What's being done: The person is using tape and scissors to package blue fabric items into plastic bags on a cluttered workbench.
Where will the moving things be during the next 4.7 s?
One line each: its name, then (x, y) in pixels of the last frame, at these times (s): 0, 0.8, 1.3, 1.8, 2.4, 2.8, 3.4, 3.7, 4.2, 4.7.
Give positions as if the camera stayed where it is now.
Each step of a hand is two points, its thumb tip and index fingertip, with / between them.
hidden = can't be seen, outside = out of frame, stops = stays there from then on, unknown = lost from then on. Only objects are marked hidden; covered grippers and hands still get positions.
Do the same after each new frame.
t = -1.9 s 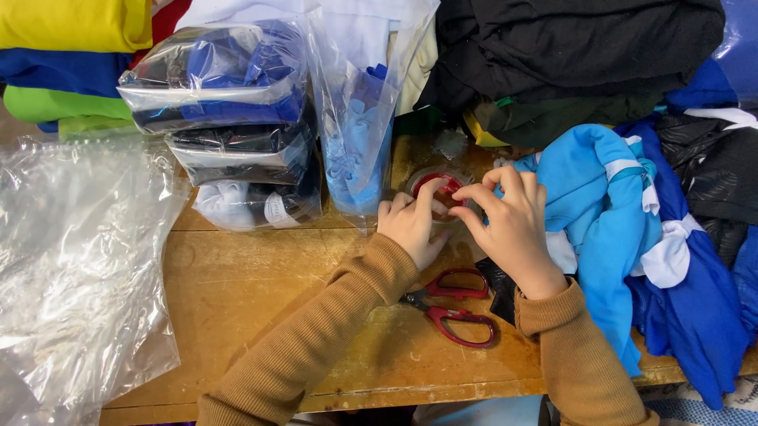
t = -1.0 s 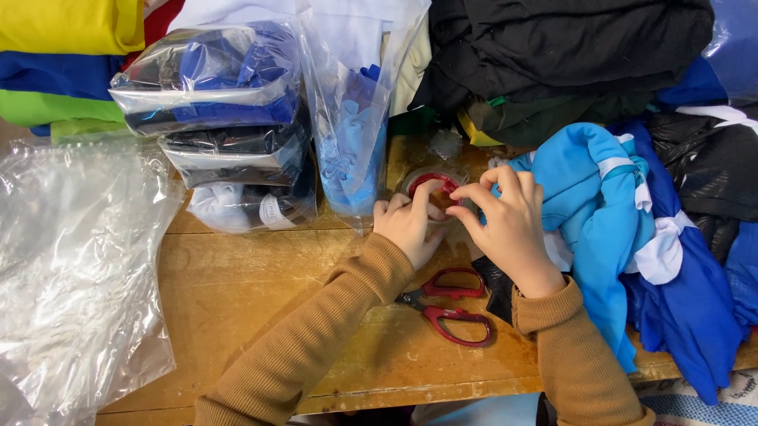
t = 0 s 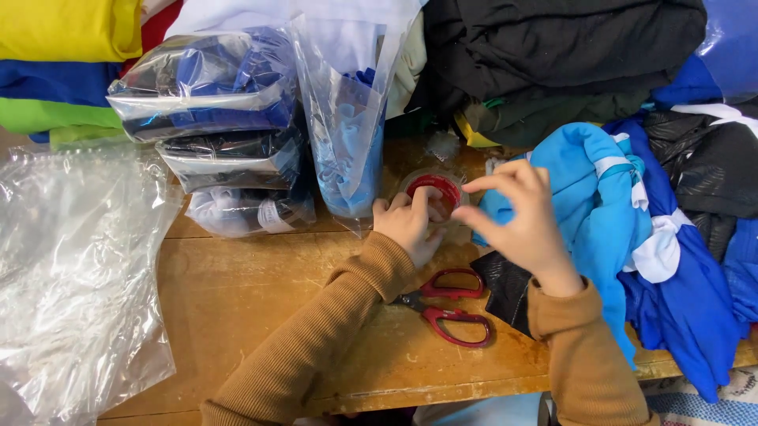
left hand: (438, 234)/(435, 198) (435, 250)/(426, 204) (410, 263)/(400, 237) (412, 254)/(405, 250) (411, 251)/(412, 237) (412, 252)/(412, 242) (415, 260)/(414, 242) (414, 245)/(410, 243) (414, 250)/(408, 245) (416, 261)/(408, 247)
right hand: (454, 210)/(467, 194) (494, 217)/(490, 216) (462, 281)/(467, 282) (462, 270)/(469, 266) (435, 260)/(464, 180) (434, 240)/(460, 180) stops

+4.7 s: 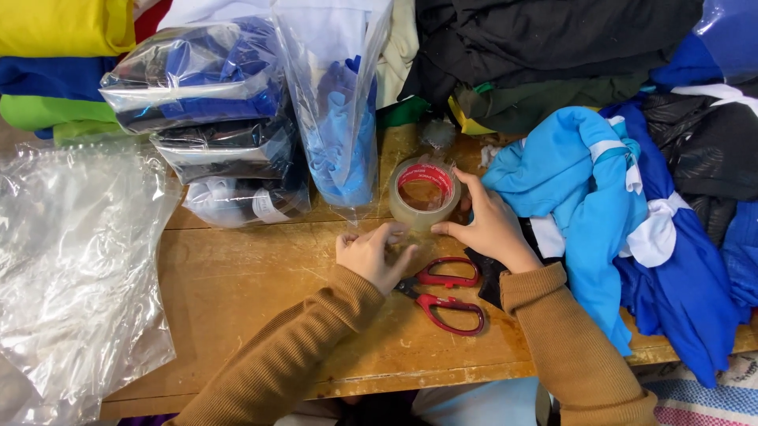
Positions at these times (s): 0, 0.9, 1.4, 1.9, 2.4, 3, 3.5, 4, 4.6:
red-handled scissors: (430, 292) (430, 292) (430, 292) (430, 292) (430, 292) (430, 292) (424, 285) (446, 229) (397, 210)
left hand: (412, 248)/(405, 234) (412, 247)/(389, 223) (405, 233)/(401, 233) (403, 244)/(393, 233) (410, 261)/(402, 237) (411, 267)/(405, 239) (379, 229)/(377, 230) (378, 233)/(376, 240) (382, 239)/(376, 240)
right hand: (433, 232)/(454, 170) (415, 225)/(454, 171) (417, 225)/(455, 173) (418, 221)/(455, 171) (416, 222)/(455, 172) (416, 223)/(454, 171) (441, 308)/(438, 269) (460, 247)/(446, 208) (414, 206)/(399, 196)

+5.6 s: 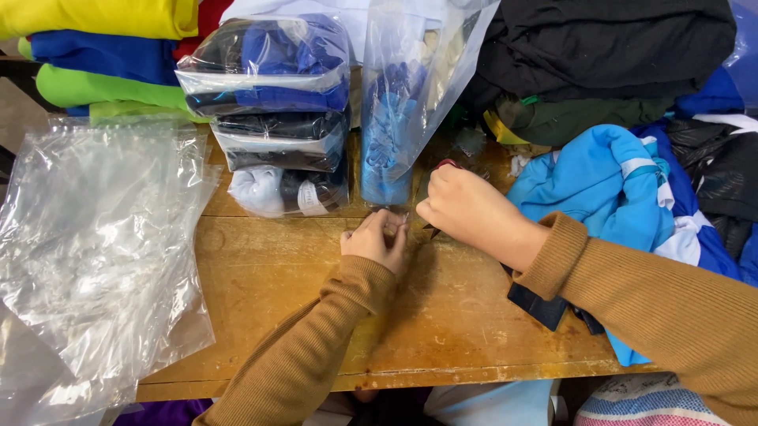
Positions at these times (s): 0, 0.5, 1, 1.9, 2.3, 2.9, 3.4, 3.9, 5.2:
red-handled scissors: (436, 213) (468, 288) stops
small strip of clear tape: (403, 220) (404, 216) (460, 250) (391, 212) stops
left hand: (404, 230)/(403, 228) (425, 237)/(406, 215) (456, 247)/(461, 235) (388, 220)/(381, 194) (389, 219)/(388, 194) (388, 220)/(390, 200) (385, 219)/(389, 199) (388, 220)/(398, 201) (382, 220)/(396, 205)
right hand: (446, 205)/(446, 206) (483, 314)/(485, 273) (467, 255)/(468, 256) (491, 144)/(490, 142) (486, 157)/(479, 153) (483, 158)/(488, 158) (484, 162)/(484, 155) (483, 166)/(488, 160) (483, 162)/(491, 150)

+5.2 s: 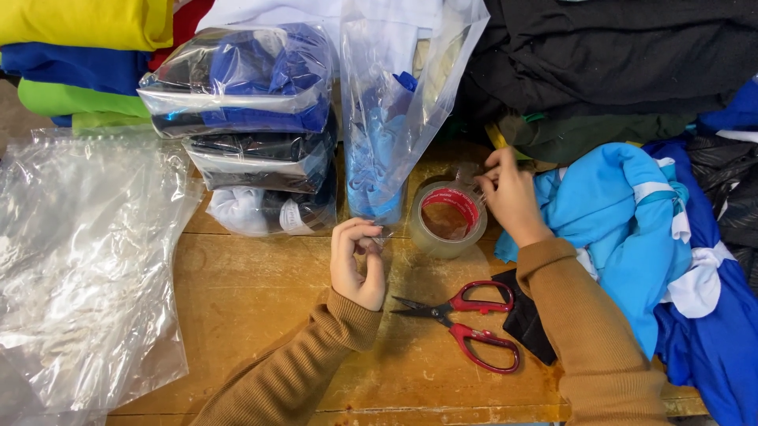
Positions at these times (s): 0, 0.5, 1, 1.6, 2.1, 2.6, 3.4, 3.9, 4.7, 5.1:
clear tape roll with red core: (448, 218) (448, 218) (448, 218) (448, 218) (448, 218) (444, 214) (449, 218) (448, 216) (467, 209) (469, 208)
crumpled wad of clear tape: (468, 174) (466, 176) (471, 168) (432, 169) stops
left hand: (365, 246)/(379, 231) (364, 246)/(376, 230) (366, 247)/(378, 234) (372, 252)/(384, 237) (419, 267)/(427, 225) (428, 258)/(425, 223) (437, 258)/(416, 244) (433, 263)/(434, 232) (433, 275)/(441, 245) (386, 250)/(376, 239)
right hand: (481, 178)/(490, 165) (475, 176)/(466, 175) (478, 174)/(475, 166) (502, 159)/(485, 157) (454, 244)/(457, 215) (451, 241)/(459, 228) (469, 249)/(470, 246) (458, 229)/(464, 227) (510, 212)/(507, 209) (475, 254)/(471, 235)

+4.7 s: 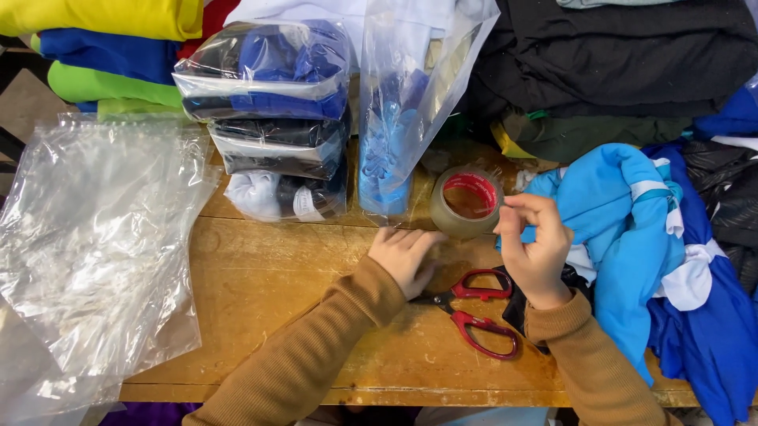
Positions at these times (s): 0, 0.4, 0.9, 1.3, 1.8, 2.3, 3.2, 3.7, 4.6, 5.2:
open clear bag of light blue fabric: (393, 130) (393, 130) (393, 130) (393, 130) (393, 130) (393, 130) (393, 130) (404, 131) (412, 148) (421, 156)
small strip of clear tape: hidden hidden hidden (425, 250) (414, 259) (419, 261) (417, 241) (424, 229) (632, 9) (442, 207)
left hand: (433, 265)/(442, 236) (388, 239)/(380, 228) (386, 220)/(383, 227) (393, 239)/(384, 236) (409, 255)/(407, 255) (409, 261)/(410, 260) (389, 230)/(364, 208) (403, 222)/(354, 180) (407, 247)/(363, 187) (406, 258)/(356, 190)
right hand: (507, 203)/(505, 200) (473, 241)/(470, 223) (446, 250)/(438, 237) (435, 256)/(428, 245) (429, 271)/(417, 261) (427, 267)/(425, 261) (424, 257)/(415, 238) (417, 259)/(425, 238) (492, 142)/(590, 33) (593, 276)/(563, 235)

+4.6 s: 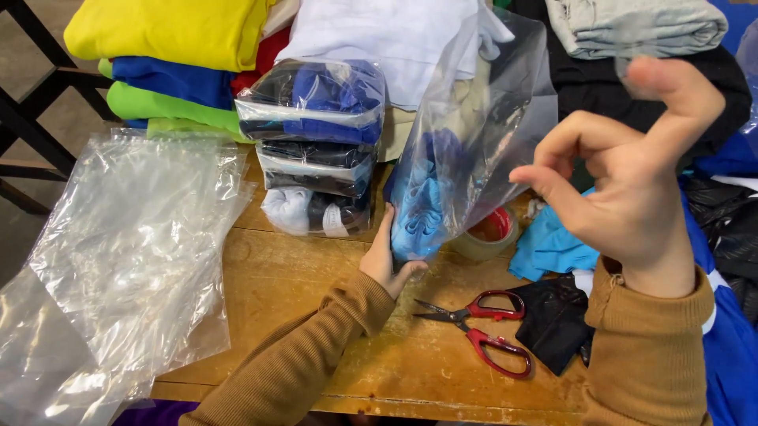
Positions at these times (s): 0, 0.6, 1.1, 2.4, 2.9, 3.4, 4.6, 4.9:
open clear bag of light blue fabric: (436, 172) (443, 179) (445, 180) (458, 186) (464, 183) stops
small strip of clear tape: (637, 69) (469, 223) (417, 271) hidden hidden hidden hidden hidden
left hand: (428, 263)/(389, 206) (426, 274)/(381, 209) (421, 260)/(400, 211) (406, 257)/(402, 214) (406, 254)/(407, 214) (400, 254)/(407, 215) (420, 263)/(412, 210) (420, 261)/(414, 209)
right hand: (521, 165)/(606, 85) (608, 289)/(580, 249) (429, 286)/(421, 277) (431, 274)/(408, 279) (422, 285)/(407, 285) (419, 284)/(406, 282) (435, 281)/(436, 279) (428, 278)/(431, 274)

